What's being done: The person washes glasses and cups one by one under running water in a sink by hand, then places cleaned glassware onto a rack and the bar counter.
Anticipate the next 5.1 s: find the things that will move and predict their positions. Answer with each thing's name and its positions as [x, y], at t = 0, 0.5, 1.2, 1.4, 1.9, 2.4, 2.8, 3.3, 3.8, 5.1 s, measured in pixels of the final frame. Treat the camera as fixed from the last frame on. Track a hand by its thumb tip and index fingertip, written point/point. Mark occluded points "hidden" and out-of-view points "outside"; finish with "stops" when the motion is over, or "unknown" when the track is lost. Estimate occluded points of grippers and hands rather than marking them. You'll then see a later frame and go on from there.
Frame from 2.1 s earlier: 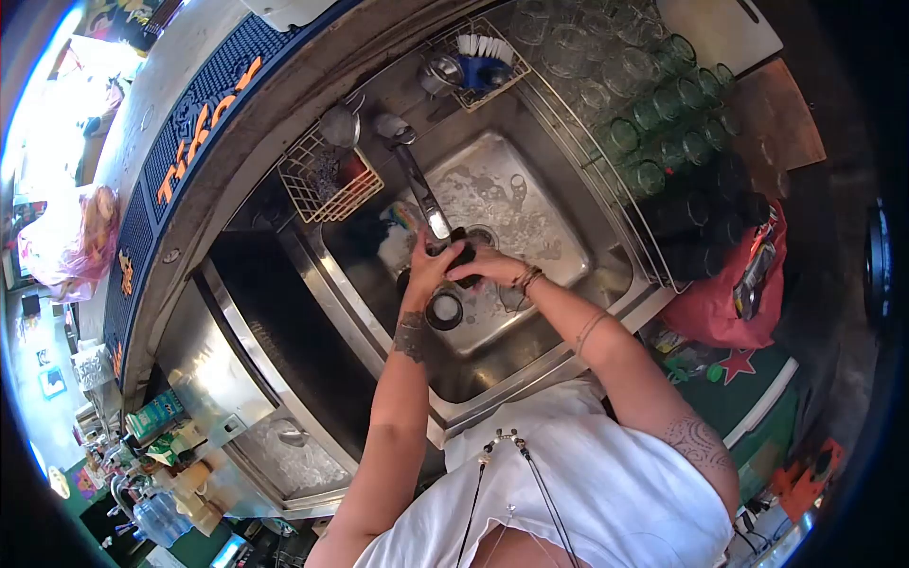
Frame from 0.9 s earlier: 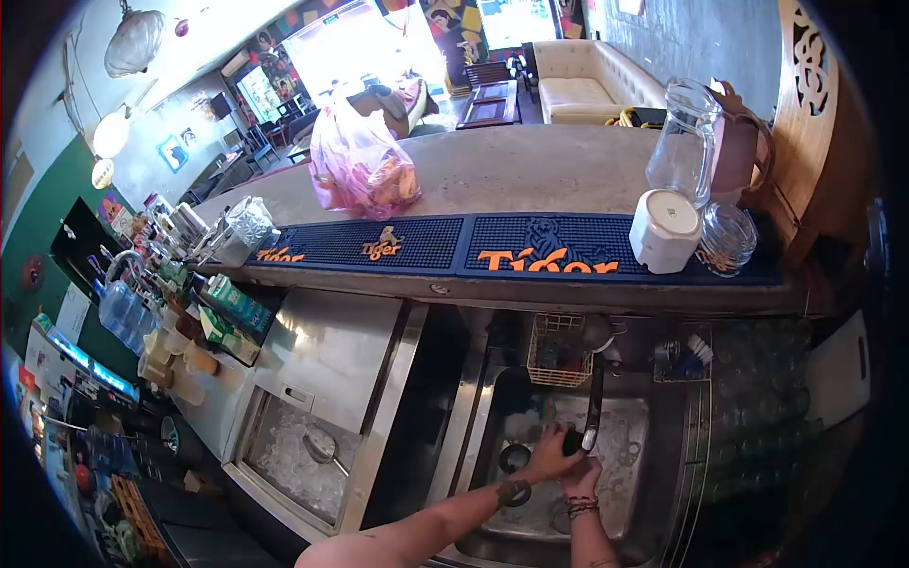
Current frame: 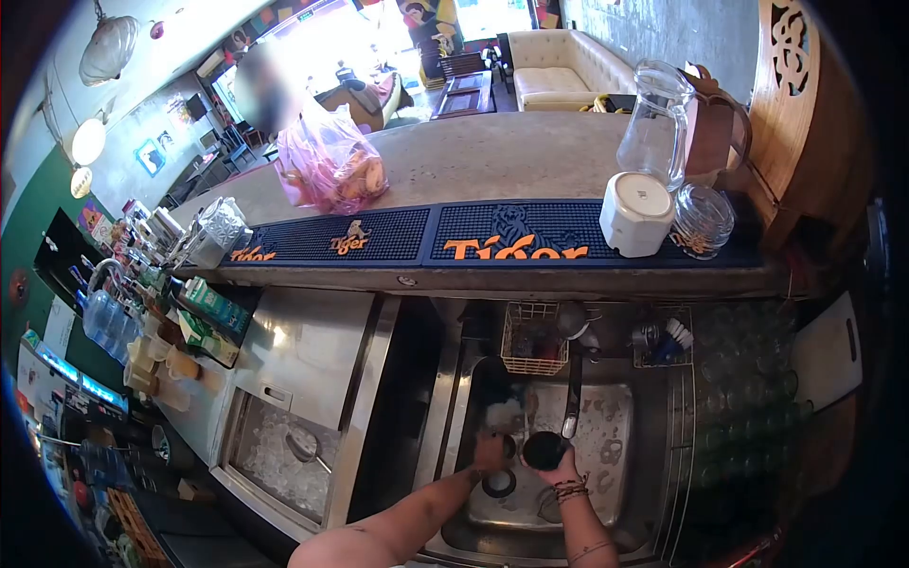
black cup: [544, 452] [576, 456] [738, 505] [727, 508] stops
black cup: [503, 446] [544, 440] [578, 449] [570, 449] [555, 450] [558, 447] [557, 446] [559, 451] [552, 438] [603, 481]
black cup: [498, 481] [498, 481] [498, 481] [498, 481] [498, 481] [498, 481] [498, 481] [498, 481] [498, 481] [539, 464]
left hand: [512, 463]/[505, 432] [539, 446]/[547, 429] [579, 433]/[579, 438] [575, 461]/[572, 441] [562, 465]/[557, 424] [556, 461]/[595, 428] [554, 464]/[565, 442] [568, 466]/[570, 450] [569, 437]/[553, 427] [550, 486]/[558, 465]
right hand: [565, 434]/[547, 433] [570, 454]/[604, 450] [731, 502]/[759, 514] [676, 496]/[708, 489] [550, 476]/[576, 450] [554, 465]/[550, 458] [549, 447]/[550, 453] [559, 430]/[562, 440] [567, 448]/[557, 443] [588, 487]/[632, 480]

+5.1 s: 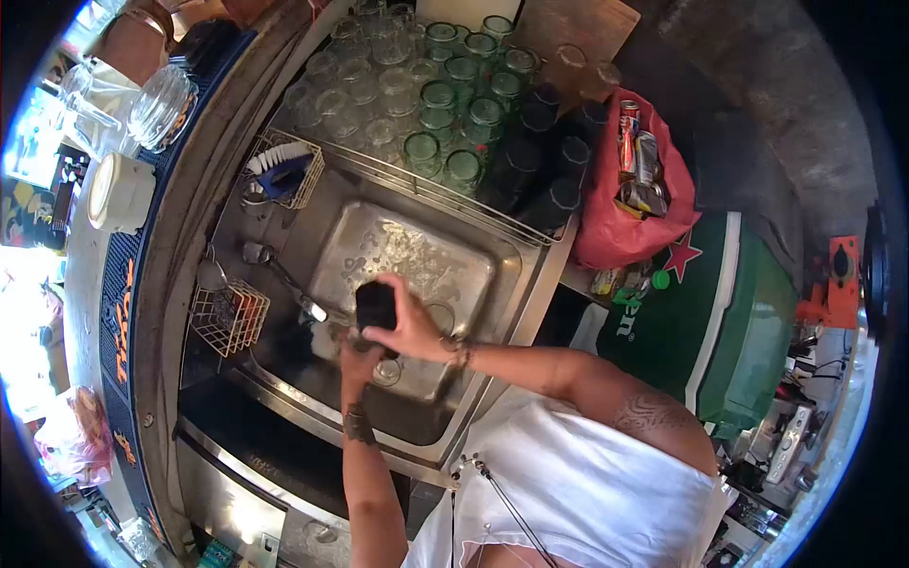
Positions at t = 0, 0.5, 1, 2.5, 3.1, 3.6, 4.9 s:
black cup: [375, 308] [591, 132] [570, 133] stops
black cup: [358, 345] [365, 310] [357, 319] [352, 314] [346, 327] [350, 336] hidden
clear drinking glass: [386, 371] [386, 371] [386, 371] [386, 371] [379, 366] [388, 370] [362, 319]
left hand: [383, 344]/[367, 326] [338, 301]/[358, 299] [379, 332]/[348, 302] [333, 295]/[332, 296] [380, 357]/[346, 351] [402, 374]/[374, 350] [375, 330]/[332, 303]
right hand: [372, 329]/[386, 277] [569, 146]/[616, 128] [387, 322]/[369, 322] [340, 283]/[345, 282] [339, 298]/[331, 311] [332, 319]/[339, 317] [386, 274]/[389, 267]

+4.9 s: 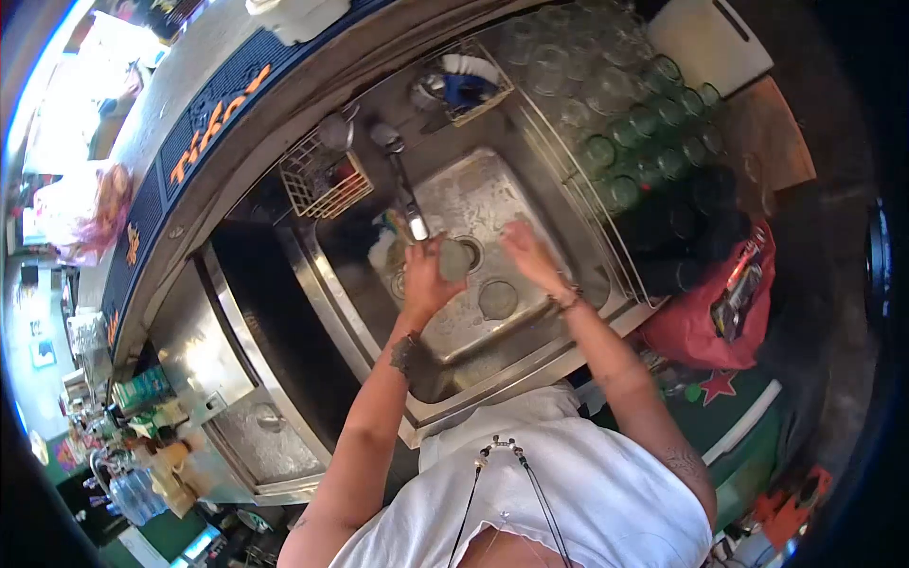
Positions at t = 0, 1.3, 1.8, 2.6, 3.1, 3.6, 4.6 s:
clear drinking glass: [450, 260] [455, 250] [448, 243] [434, 256] [447, 238] [528, 199] [647, 50]
clear drinking glass: [402, 285] [414, 273] [429, 297] [429, 300] [440, 276] [437, 267] [452, 253]
left hand: [460, 279]/[439, 231] [440, 290]/[434, 254] [445, 311]/[423, 282] [442, 315]/[419, 287] [460, 298]/[440, 271] [454, 290]/[438, 262] [448, 249]/[428, 241]
right hand: [504, 237]/[506, 231] [444, 241]/[490, 216] [452, 224]/[476, 223] [434, 237]/[441, 237] [441, 225]/[481, 208] [504, 208]/[561, 177] [628, 60]/[671, 45]

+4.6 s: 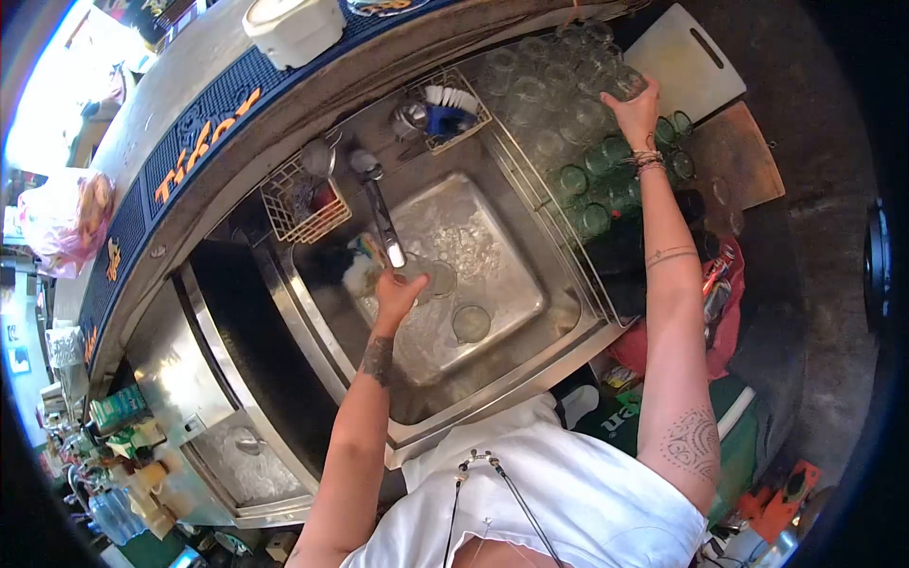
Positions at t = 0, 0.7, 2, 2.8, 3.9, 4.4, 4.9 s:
clear drinking glass: [622, 82] [598, 81] hidden hidden hidden hidden hidden
clear drinking glass: [428, 278] [405, 278] [431, 259] [432, 265] hidden hidden hidden
clear glass mug: [470, 324] [470, 324] [455, 323] [432, 320] [412, 271] [416, 302] [400, 302]
left hand: [424, 275]/[404, 266] [420, 292]/[396, 260] [476, 340]/[475, 319] [426, 318]/[412, 290] [426, 296]/[405, 258] [408, 287]/[401, 271] [412, 330]/[396, 277]
right hand: [603, 92]/[646, 77] [596, 103]/[617, 80] [415, 256]/[434, 249] [422, 264]/[460, 230] [462, 243]/[473, 204] [422, 309]/[419, 302] [418, 308]/[405, 307]

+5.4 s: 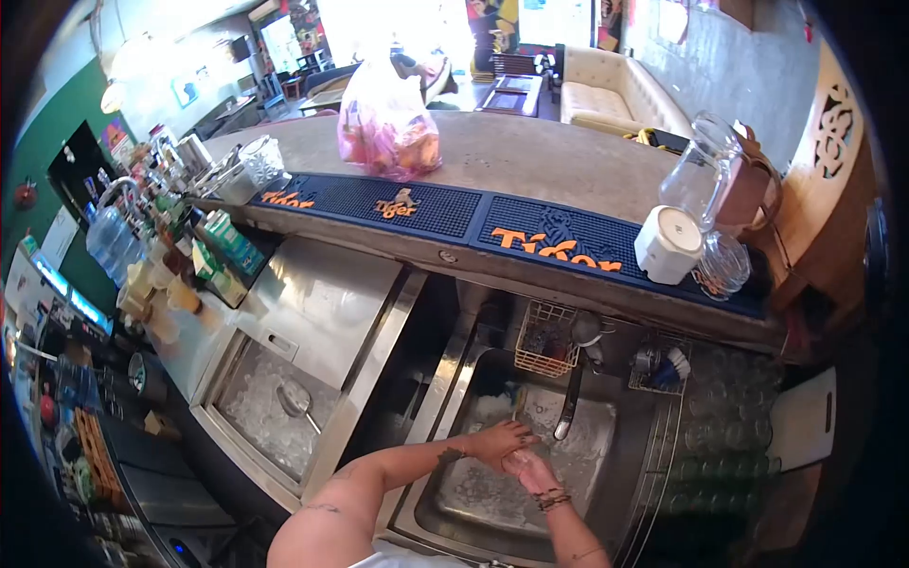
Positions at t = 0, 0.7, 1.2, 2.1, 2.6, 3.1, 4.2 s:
clear glass mug: [517, 452] [519, 473] [530, 465] [529, 474] [536, 460] [538, 462] [550, 452]
left hand: [503, 469]/[540, 443] [508, 500]/[538, 462] [520, 495]/[533, 452] [512, 488]/[545, 454] [521, 477]/[546, 439] [535, 491]/[537, 453] [526, 442]/[531, 441]
right hand: [510, 469]/[506, 453] [511, 474]/[505, 473] [538, 453]/[531, 459] [530, 492]/[523, 479] [548, 447]/[537, 454] [549, 443]/[543, 452] [529, 465]/[569, 454]

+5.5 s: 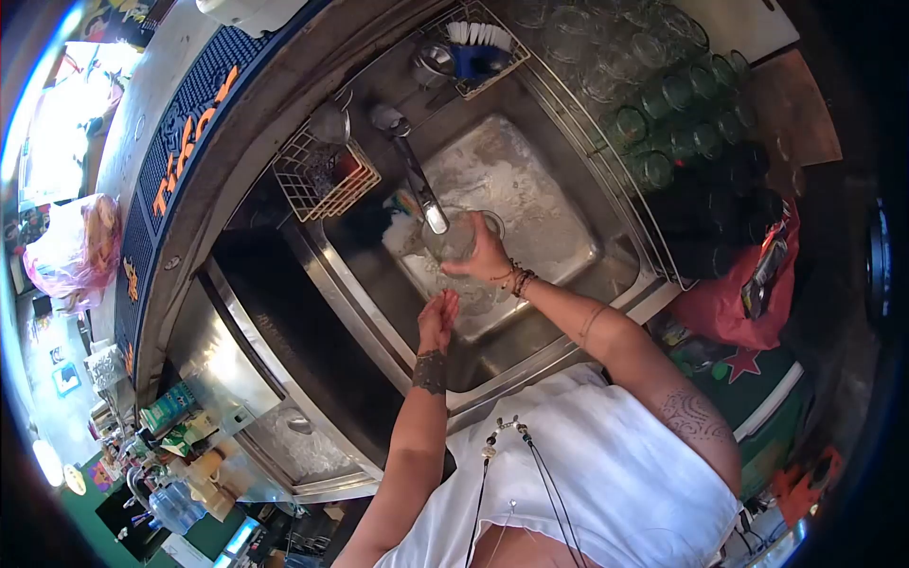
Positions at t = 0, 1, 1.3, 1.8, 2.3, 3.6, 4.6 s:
clear glass mug: [453, 239] [449, 263] [452, 268] [400, 276] [380, 293] [92, 379] hidden
round metal sink strainer: [487, 226] [487, 226] [487, 226] [483, 224] [480, 231] [445, 249] [477, 294]
left hand: [438, 291]/[446, 290] [428, 276]/[430, 262] [420, 278]/[450, 262] [422, 275]/[383, 260] [406, 316]/[379, 268] [84, 367]/[75, 378] [439, 278]/[440, 269]
right hand: [446, 270]/[462, 216] [461, 235]/[467, 227] [444, 264]/[465, 220] [472, 248]/[474, 224] [461, 241]/[460, 229] [442, 279]/[458, 218] [494, 322]/[475, 249]

